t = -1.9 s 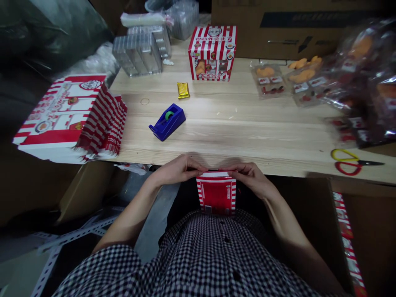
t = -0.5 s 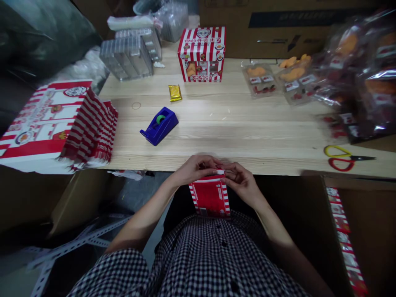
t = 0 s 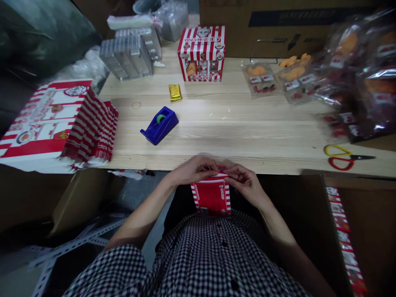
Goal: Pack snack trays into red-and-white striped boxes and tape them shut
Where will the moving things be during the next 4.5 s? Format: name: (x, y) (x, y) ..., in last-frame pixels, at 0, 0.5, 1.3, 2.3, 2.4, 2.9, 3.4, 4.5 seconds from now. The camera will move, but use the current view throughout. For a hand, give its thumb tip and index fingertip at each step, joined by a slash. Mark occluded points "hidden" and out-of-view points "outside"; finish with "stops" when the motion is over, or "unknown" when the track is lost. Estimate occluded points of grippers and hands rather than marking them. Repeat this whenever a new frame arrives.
left hand: (218, 175)/(223, 177) (212, 178)/(218, 174) (207, 177)/(214, 174) (199, 191)/(206, 178) (200, 187)/(206, 179) (201, 178)/(202, 162) (148, 127)/(146, 133) (158, 161)/(162, 160)
right hand: (225, 179)/(225, 174) (227, 181)/(223, 176) (226, 179)/(220, 176) (226, 188)/(219, 181) (227, 189)/(219, 182) (230, 183)/(228, 179) (223, 179)/(220, 176) (219, 183)/(220, 183)

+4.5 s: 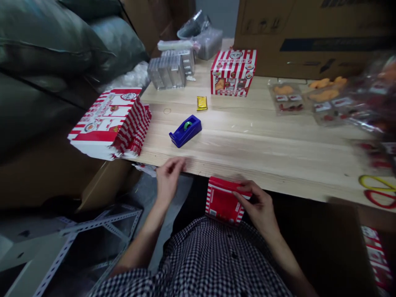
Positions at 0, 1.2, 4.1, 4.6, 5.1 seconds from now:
red-and-white striped box: (106, 116) (106, 116) (106, 116) (102, 119) (162, 98)
left hand: (183, 161)/(185, 161) (224, 188)/(210, 174) (139, 123)/(126, 100) (122, 121)/(113, 134) (113, 151)/(130, 148)
right hand: (236, 192)/(238, 192) (234, 197)/(223, 187) unknown

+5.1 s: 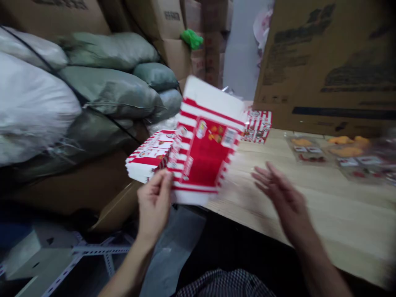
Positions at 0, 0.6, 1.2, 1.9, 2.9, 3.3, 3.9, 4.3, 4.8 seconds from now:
red-and-white striped box: (204, 144) (254, 233) (257, 235) (260, 247) (257, 255) (258, 257) (262, 262) stops
left hand: (174, 177)/(180, 176) (254, 228)/(247, 210) (252, 225)/(249, 216) (244, 214)/(232, 196) (241, 208)/(240, 213) (244, 211)/(248, 206) (253, 219)/(250, 225) (256, 218)/(262, 219) (253, 219)/(262, 223)
right hand: (264, 185)/(262, 168) (270, 231)/(264, 213) (272, 230)/(275, 205) (278, 231)/(286, 210) (270, 217)/(276, 223) (273, 223)/(271, 217) (278, 228)/(280, 235) (273, 224)/(267, 220) (273, 227)/(269, 225)

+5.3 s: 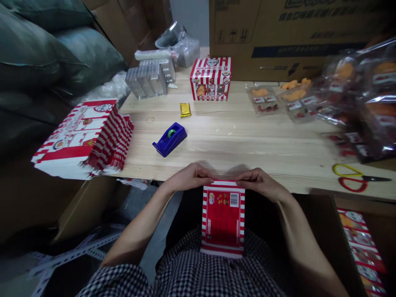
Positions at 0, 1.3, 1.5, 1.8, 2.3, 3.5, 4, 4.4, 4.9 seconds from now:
red-and-white striped box: (223, 218) (224, 223) (222, 214) (223, 214) (223, 218) (225, 197) (218, 203) (213, 193) (207, 196)
left hand: (216, 184)/(223, 184) (212, 196)/(222, 188) (211, 182)/(215, 175) (212, 179)/(216, 172) (212, 182)/(214, 179) (168, 146)/(166, 140) (162, 140)/(159, 143) (156, 150)/(155, 153) (197, 193)/(200, 185)
right hand: (237, 185)/(231, 180) (241, 194)/(232, 189) (235, 182)/(228, 176) (239, 184)/(232, 176) (238, 187)/(234, 182) (252, 172)/(250, 170) (241, 181)/(240, 178) (239, 176)/(239, 172) (230, 202)/(221, 198)

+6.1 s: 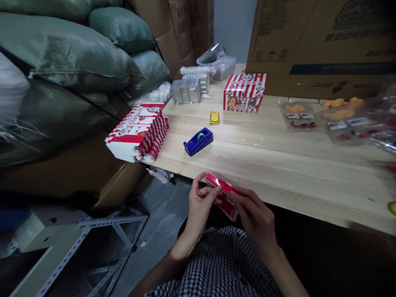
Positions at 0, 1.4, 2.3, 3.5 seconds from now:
red-and-white striped box: (222, 196) (234, 211) (234, 208) (238, 191)
left hand: (221, 186)/(209, 174) (232, 212)/(237, 207) (232, 210)/(234, 204) (236, 178)/(242, 168)
right hand: (240, 203)/(229, 195) (244, 216)/(239, 199) (241, 209)/(242, 195) (266, 177)/(262, 163)

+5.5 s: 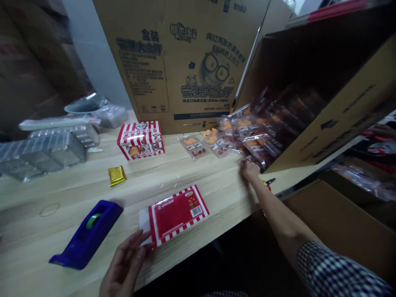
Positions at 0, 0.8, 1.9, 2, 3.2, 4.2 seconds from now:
red-and-white striped box: (175, 215) (175, 215) (175, 215) (175, 215) (181, 263) (181, 261)
clear wrapped snack tray: (250, 163) (154, 225) outside outside outside outside
left hand: (145, 247)/(141, 233) (145, 244)/(147, 228) unknown
right hand: (239, 167)/(243, 163) (187, 228)/(185, 209) outside (188, 292)/(171, 285) (190, 288)/(150, 262) (183, 292)/(151, 259)

